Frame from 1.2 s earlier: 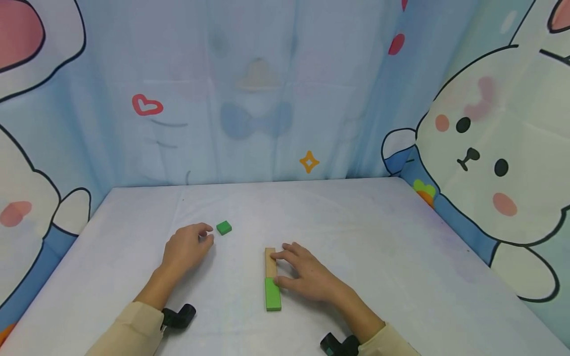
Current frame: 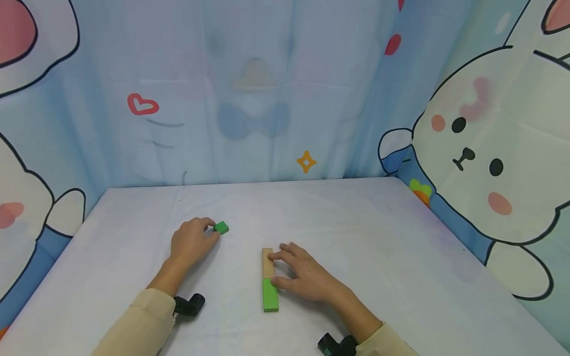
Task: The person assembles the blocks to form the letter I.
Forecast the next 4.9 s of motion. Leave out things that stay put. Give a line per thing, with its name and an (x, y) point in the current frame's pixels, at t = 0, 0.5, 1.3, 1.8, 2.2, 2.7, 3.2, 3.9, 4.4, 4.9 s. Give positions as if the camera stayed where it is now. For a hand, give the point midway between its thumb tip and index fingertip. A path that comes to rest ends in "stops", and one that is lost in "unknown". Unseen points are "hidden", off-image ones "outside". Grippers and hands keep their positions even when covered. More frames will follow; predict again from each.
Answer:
small green cube block: (222, 227) (222, 228) (223, 228) (227, 228) (231, 228) (238, 228) (245, 229) (255, 229) (261, 230) (266, 232)
left hand: (233, 227) (233, 228) (235, 227) (239, 227) (243, 227) (250, 227) (258, 228) (267, 228) (274, 229) (279, 230)

